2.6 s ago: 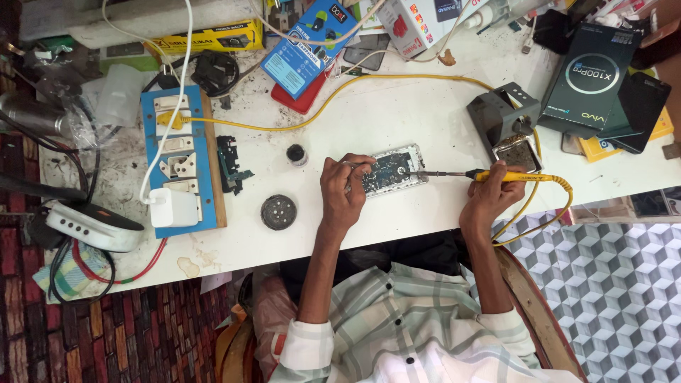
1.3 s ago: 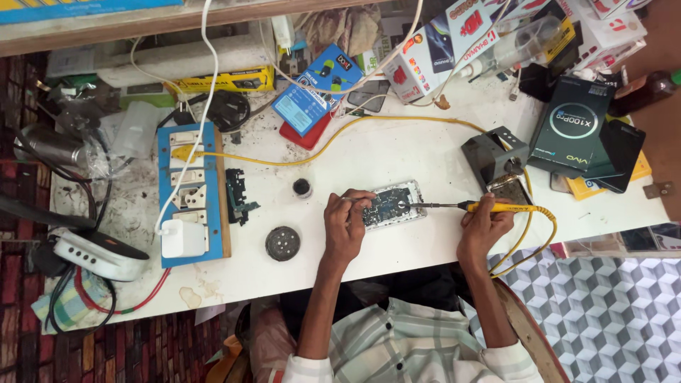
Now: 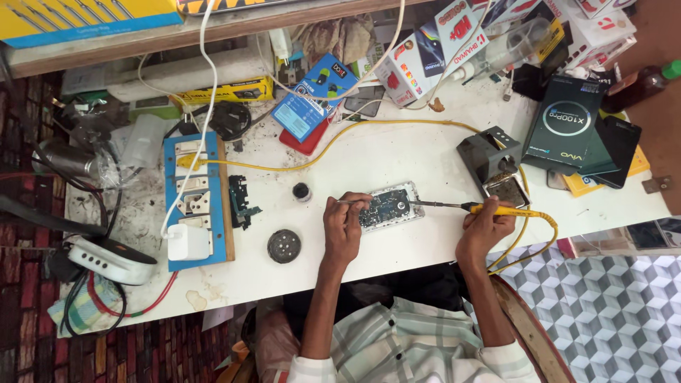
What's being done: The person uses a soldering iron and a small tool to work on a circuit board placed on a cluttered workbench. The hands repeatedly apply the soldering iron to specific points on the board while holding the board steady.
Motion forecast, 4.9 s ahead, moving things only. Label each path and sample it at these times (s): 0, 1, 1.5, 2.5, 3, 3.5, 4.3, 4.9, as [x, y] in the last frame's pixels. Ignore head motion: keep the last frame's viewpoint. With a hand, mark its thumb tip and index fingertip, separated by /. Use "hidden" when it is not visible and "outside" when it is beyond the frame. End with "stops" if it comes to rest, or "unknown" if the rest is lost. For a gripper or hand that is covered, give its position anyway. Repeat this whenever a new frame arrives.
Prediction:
metal tweezers: [352, 202] [347, 201] [350, 198] [352, 195] [354, 192] [347, 185] [337, 177] [344, 185]
left hand: [360, 198]/[364, 209] [356, 197]/[367, 199] [355, 195]/[364, 201] [357, 193]/[367, 195] [356, 193]/[364, 194] [354, 188]/[364, 184] [347, 176]/[358, 176] [353, 185]/[365, 186]

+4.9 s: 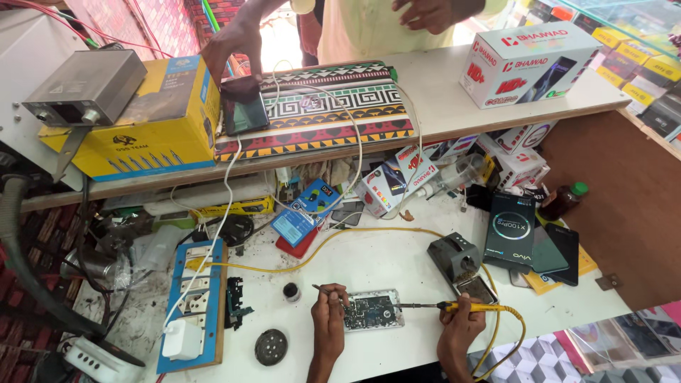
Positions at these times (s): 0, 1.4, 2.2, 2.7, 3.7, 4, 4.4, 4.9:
metal tweezers: [327, 292] [335, 293] [337, 299] stops
left hand: [334, 291]/[345, 292] [342, 296]/[349, 295] [346, 300]/[351, 306] [346, 300]/[351, 305] [347, 303]/[351, 309] stops

